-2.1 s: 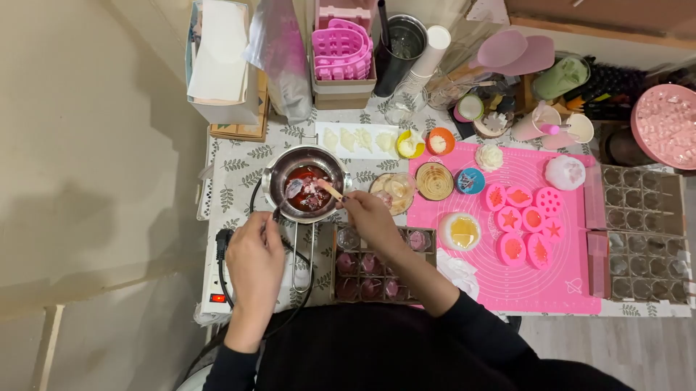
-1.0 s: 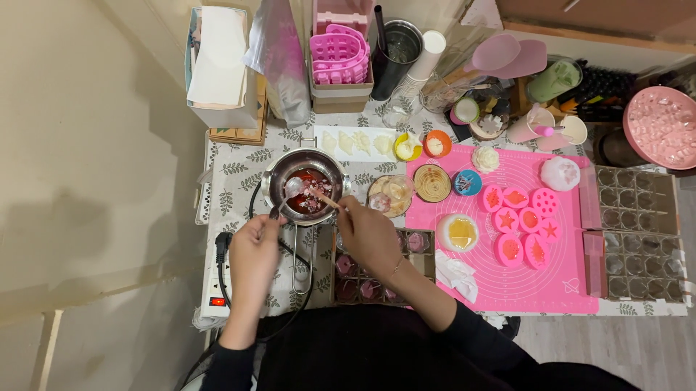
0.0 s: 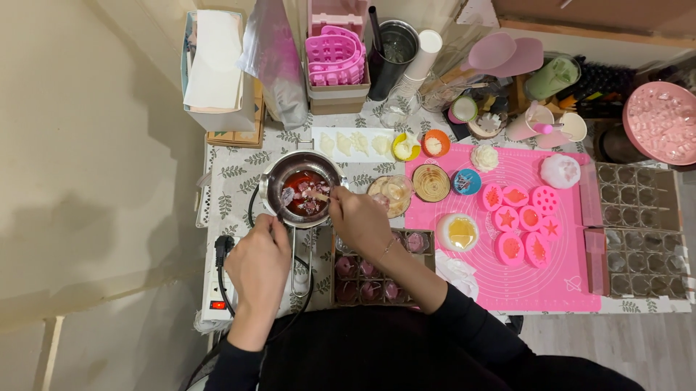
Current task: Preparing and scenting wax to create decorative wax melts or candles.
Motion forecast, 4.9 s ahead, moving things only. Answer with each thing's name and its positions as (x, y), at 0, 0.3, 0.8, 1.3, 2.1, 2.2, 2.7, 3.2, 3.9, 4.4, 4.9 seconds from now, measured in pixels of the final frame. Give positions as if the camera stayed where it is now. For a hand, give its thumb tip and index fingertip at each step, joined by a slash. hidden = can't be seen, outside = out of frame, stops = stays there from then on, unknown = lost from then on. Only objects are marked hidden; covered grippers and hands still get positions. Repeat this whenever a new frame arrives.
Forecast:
metal spoon: (282, 207) (273, 201) (276, 190) (284, 195) (293, 204) (291, 206) (311, 201) (324, 197) (365, 224) (433, 218) (461, 231)
wooden stirring stick: (321, 195) (331, 192) (424, 195) (401, 185) (394, 190) (401, 183) (405, 236) (362, 237) (354, 225) (358, 217) hidden
left hand: (274, 220)/(272, 227) (266, 218)/(265, 224) (268, 217)/(281, 213) (280, 223)/(291, 217) (300, 236)/(305, 221) (298, 236)/(303, 223) (317, 232)/(321, 219) (331, 227)/(336, 215) (362, 253)/(366, 243) (393, 244)/(385, 230) (375, 207)/(368, 191)
right hand: (332, 201)/(334, 200) (352, 200)/(348, 204) (445, 201)/(441, 196) (411, 177)/(412, 175) (401, 178)/(405, 180) (411, 179)/(415, 178) (420, 235)/(418, 234) (386, 240)/(379, 237) (382, 247)/(367, 250) (432, 234)/(423, 234) (473, 249)/(464, 246)

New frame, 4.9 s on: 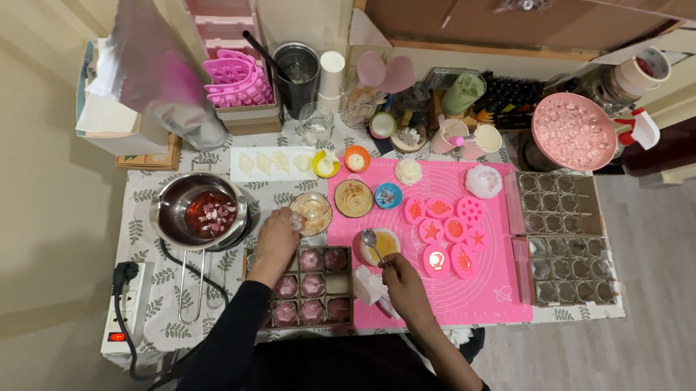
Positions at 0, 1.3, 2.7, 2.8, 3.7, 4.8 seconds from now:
metal spoon: (376, 252) (228, 237) (181, 232) (183, 228) (172, 219) (219, 213)
small faceted glass with pink wax residue: (296, 222) (155, 253) (168, 225) (168, 223) (169, 228) (195, 229)
left hand: (294, 233)/(289, 216) (177, 258)/(140, 235) (194, 230)/(153, 204) (194, 223)/(156, 203) (196, 228)/(159, 200) (212, 241)/(192, 208)
right hand: (388, 270)/(381, 267) (255, 259)/(247, 239) (207, 278)/(190, 247) (213, 266)/(197, 241) (208, 239)/(198, 230) (229, 200)/(232, 207)

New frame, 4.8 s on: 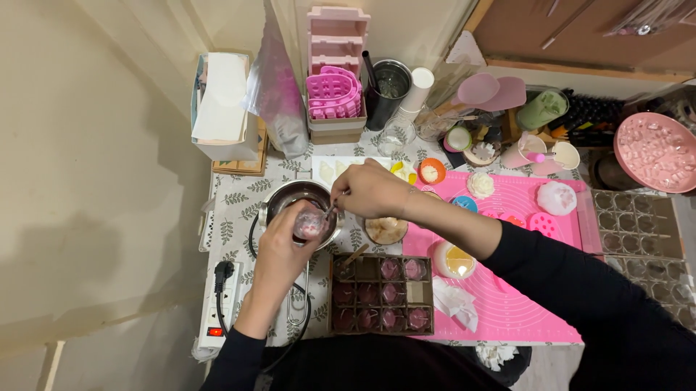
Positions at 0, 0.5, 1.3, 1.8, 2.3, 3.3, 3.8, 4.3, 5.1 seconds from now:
metal spoon: (329, 212) (317, 215) (330, 221) (319, 221) (311, 225) (304, 226) (299, 228) (302, 232) (304, 231)
small faceted glass with pink wax residue: (310, 225) (301, 221) (308, 228) (301, 223) (292, 224) (286, 222) (277, 220) (284, 221) (280, 216)
left hand: (320, 238)/(309, 205) (318, 226)/(296, 200) (322, 231)/(306, 207) (319, 225)/(298, 203) (311, 227)/(292, 207) (303, 228)/(278, 204) (299, 227)/(272, 201) (295, 230)/(271, 195) (296, 223)/(273, 198)
right hand: (342, 201)/(339, 207) (340, 226)/(337, 226) (348, 218)/(340, 219) (345, 236)/(344, 235) (325, 235)/(321, 235) (317, 230)/(314, 230) (315, 236)/(308, 237) (317, 241)/(309, 245) (318, 238)/(312, 231)

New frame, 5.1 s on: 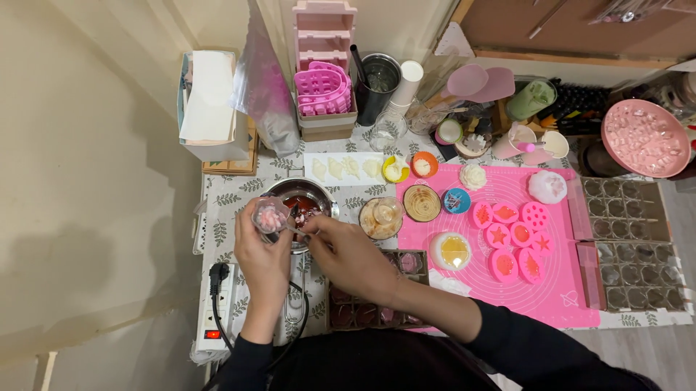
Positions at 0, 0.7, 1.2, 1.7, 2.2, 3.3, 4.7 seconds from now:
metal spoon: (296, 230) (295, 227) (291, 223) (323, 201) (317, 224) (289, 239) (301, 212)
small faceted glass with pink wax residue: (271, 216) (280, 212) (274, 208) (245, 223) (236, 234) (269, 236) (263, 223)
left hand: (288, 222)/(262, 198) (289, 227)/(271, 195) (280, 227)/(268, 191) (266, 225)/(230, 210) (256, 235)/(223, 215) (285, 242)/(261, 213) (282, 230)/(260, 202)
right hand: (310, 237)/(304, 230) (298, 238)/(289, 242) (300, 237)/(292, 237) (336, 222)/(328, 216) (329, 242)/(326, 224) (313, 252)/(301, 236) (316, 224)/(307, 224)

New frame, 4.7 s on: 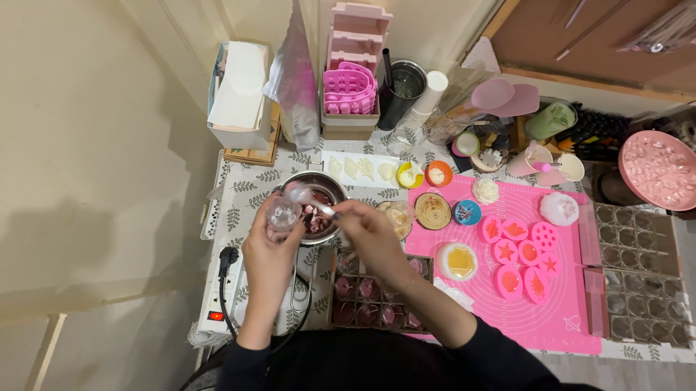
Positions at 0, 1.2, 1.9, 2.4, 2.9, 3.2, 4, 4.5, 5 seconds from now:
metal spoon: (322, 207) (315, 222) (307, 226) (297, 222) (337, 215) (335, 221) (419, 221) (383, 250) (372, 242)
small faceted glass with pink wax residue: (284, 215) (299, 227) (290, 219) (280, 208) (259, 227) (256, 229) (275, 245) (292, 251) (324, 248)
left hand: (301, 223)/(283, 194) (305, 241)/(300, 204) (307, 228)/(291, 196) (295, 223)/(275, 185) (279, 235)/(249, 205) (278, 234)/(246, 213) (296, 251)/(264, 230) (314, 257)/(282, 232) (343, 258)/(319, 234)
right hand: (335, 221)/(326, 220) (329, 224)/(320, 220) (319, 227)/(316, 226) (308, 230)/(302, 233) (349, 232)/(345, 219) (347, 243)/(349, 233) (432, 232)/(427, 227) (399, 251)/(394, 248) (384, 251)/(389, 233)

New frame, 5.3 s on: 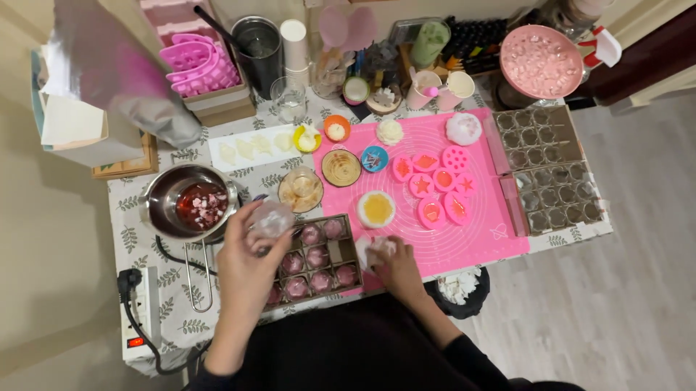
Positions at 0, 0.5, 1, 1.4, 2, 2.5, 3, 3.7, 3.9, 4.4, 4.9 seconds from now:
small faceted glass with pink wax residue: (269, 222) (319, 216) (333, 233) (339, 218) (334, 215) (333, 213) (319, 208) (352, 238) (336, 233) (333, 246) (305, 236)
white paper tissue: (376, 252) (374, 203) (343, 220) (364, 198) (362, 175) (348, 218) (340, 225) (359, 181) (370, 171) (380, 162) (374, 176)
left hand: (286, 234)/(262, 206) (332, 233)/(306, 200) (343, 243)/(328, 222) (346, 240)/(318, 211) (333, 244)/(323, 217) (339, 238)/(318, 200) (330, 234)/(318, 202) (352, 270)/(340, 223) (337, 267)/(326, 215) (335, 275)/(316, 225) (317, 271)/(307, 219)
right hand: (379, 263)/(376, 242) (389, 201)/(375, 183) (352, 208)/(353, 204) (372, 186)/(354, 182) (362, 177)/(350, 168) (356, 209)/(334, 197) (346, 226)/(331, 206) (369, 193)/(355, 169) (386, 180)/(365, 167) (408, 164)/(386, 153) (410, 169)/(390, 157)

